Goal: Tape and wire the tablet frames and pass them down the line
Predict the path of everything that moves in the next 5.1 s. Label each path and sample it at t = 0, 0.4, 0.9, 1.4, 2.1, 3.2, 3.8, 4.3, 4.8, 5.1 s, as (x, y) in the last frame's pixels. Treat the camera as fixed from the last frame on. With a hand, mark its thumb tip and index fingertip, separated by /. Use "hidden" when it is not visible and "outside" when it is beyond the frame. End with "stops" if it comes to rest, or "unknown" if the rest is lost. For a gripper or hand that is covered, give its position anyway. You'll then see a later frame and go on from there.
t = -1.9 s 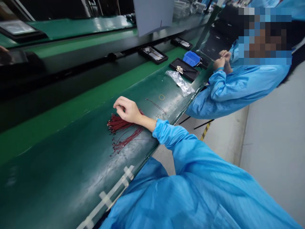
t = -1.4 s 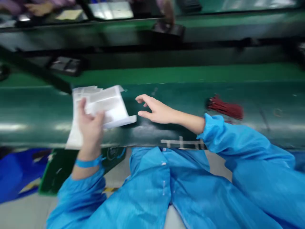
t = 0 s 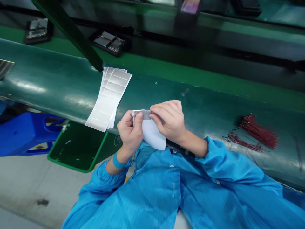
open tablet in black tray: (110, 42) (110, 42) (110, 42) (110, 42) (110, 42) (110, 42) (144, 40) (157, 43) (203, 115) (211, 119)
white backing sheet of silver tape strips: (150, 129) (153, 128) (147, 111) (140, 106) (107, 103) stops
silver tape strip: (145, 115) (147, 114) (156, 102) (169, 101) (178, 112) (192, 110) (198, 107) (203, 105) (212, 132) (197, 147)
silver tape strip: hidden hidden hidden hidden hidden (210, 87) (208, 93) (233, 89) (242, 104) (220, 123)
left hand: (142, 112)/(143, 118) (145, 111)/(146, 114) (163, 127)/(147, 105) (136, 108)/(125, 103) (124, 94)/(114, 86) (169, 106)/(169, 102) (149, 45)/(145, 45) (143, 54)/(132, 54) (178, 131)/(168, 126) (161, 98)/(159, 92)
right hand: (151, 114)/(149, 113) (156, 112)/(155, 114) (162, 104)/(164, 108) (176, 93)/(174, 96) (185, 111)/(187, 111) (198, 109)/(210, 94) (200, 110)/(215, 95) (211, 107)/(233, 94) (222, 130)/(234, 115) (208, 144)/(213, 131)

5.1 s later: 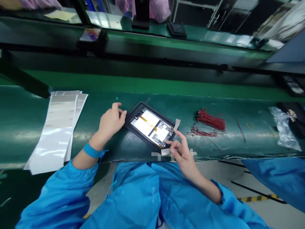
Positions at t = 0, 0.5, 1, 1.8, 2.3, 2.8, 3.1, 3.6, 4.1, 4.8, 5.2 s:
silver tape strip: (166, 152) (163, 106) (164, 119) (156, 142) (157, 142) (156, 142) (158, 142) stops
silver tape strip: (177, 124) (175, 76) (180, 94) (170, 113) (168, 113) (161, 117) (178, 118) (169, 129) (223, 118) (184, 114) (186, 111)
single thin red and black wire: hidden hidden hidden hidden hidden hidden hidden hidden (203, 133) (178, 138) (170, 138)
left hand: (123, 114)/(120, 108) (137, 140)/(135, 135) (145, 146)/(141, 134) (148, 150)/(151, 144) (150, 152)/(156, 144) (150, 151)/(154, 143) (162, 150)/(165, 140) (150, 155)/(155, 144) (151, 155)/(157, 146) (174, 138)/(174, 138) (167, 138)/(166, 139)
right hand: (171, 147)/(176, 132) (166, 103)/(175, 87) (166, 117)/(176, 101) (160, 139)/(166, 120) (160, 140)/(165, 120) (163, 139)/(163, 122) (171, 139)/(175, 122) (167, 147)/(171, 131) (195, 135)/(210, 119) (180, 139)/(184, 119) (172, 136)/(183, 116)

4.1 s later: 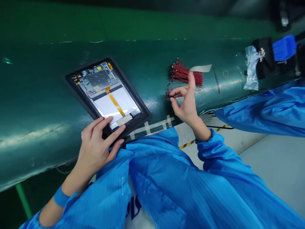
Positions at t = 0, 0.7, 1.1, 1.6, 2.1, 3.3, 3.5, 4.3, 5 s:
silver tape strip: (201, 69) (145, 71) (148, 65) (112, 87) (116, 85) (121, 80) (119, 81) (144, 74) (138, 75)
single thin red and black wire: (177, 96) (147, 111) (136, 113) (132, 121) (133, 121) (135, 117) (135, 117) hidden hidden
left hand: (120, 138)/(124, 127) (143, 111)/(143, 111) (131, 114)/(132, 116) (126, 129)/(128, 124) (129, 130)/(133, 122) (131, 128)/(136, 123) (132, 127)/(135, 123) (77, 76)/(73, 78) (71, 82)/(71, 74)
right hand: (169, 101)/(186, 74) (149, 112)/(146, 81) (138, 111)/(146, 77) (133, 119)/(117, 97) (132, 119)/(117, 97) (140, 114)/(123, 90) (139, 113)/(122, 91) (137, 114)/(141, 86) (137, 113)/(136, 85)

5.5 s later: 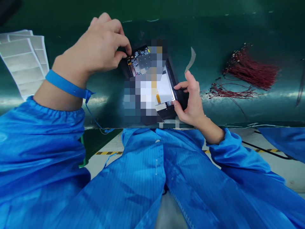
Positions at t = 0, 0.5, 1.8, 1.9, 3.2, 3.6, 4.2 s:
silver tape strip: (192, 59) (192, 58) (187, 60) (187, 60) (184, 61) (184, 69) (186, 61)
left hand: (135, 59)/(129, 54) (139, 64)/(126, 57) (126, 58)/(126, 52) (129, 58)/(126, 53) unknown
right hand: (172, 103)/(185, 69) (174, 103)/(186, 70) (173, 104)/(183, 72) (173, 104)/(183, 72) (171, 103)/(179, 71) (173, 104)/(178, 71) (174, 106)/(182, 74)

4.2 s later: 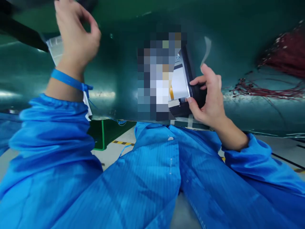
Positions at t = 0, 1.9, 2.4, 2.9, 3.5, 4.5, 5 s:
open tablet in black tray: (164, 76) outside stops
open tablet on black pad: hidden hidden outside (119, 12) (157, 88) (154, 83) (153, 82)
silver tape strip: (207, 50) hidden hidden hidden (218, 69) (193, 17) (161, 112)
right hand: (187, 102)/(200, 66) (193, 92)/(193, 93) (191, 92)/(190, 94) (193, 92)/(191, 94) (190, 115)/(208, 89) (177, 73)/(189, 37) (168, 110)/(169, 113)

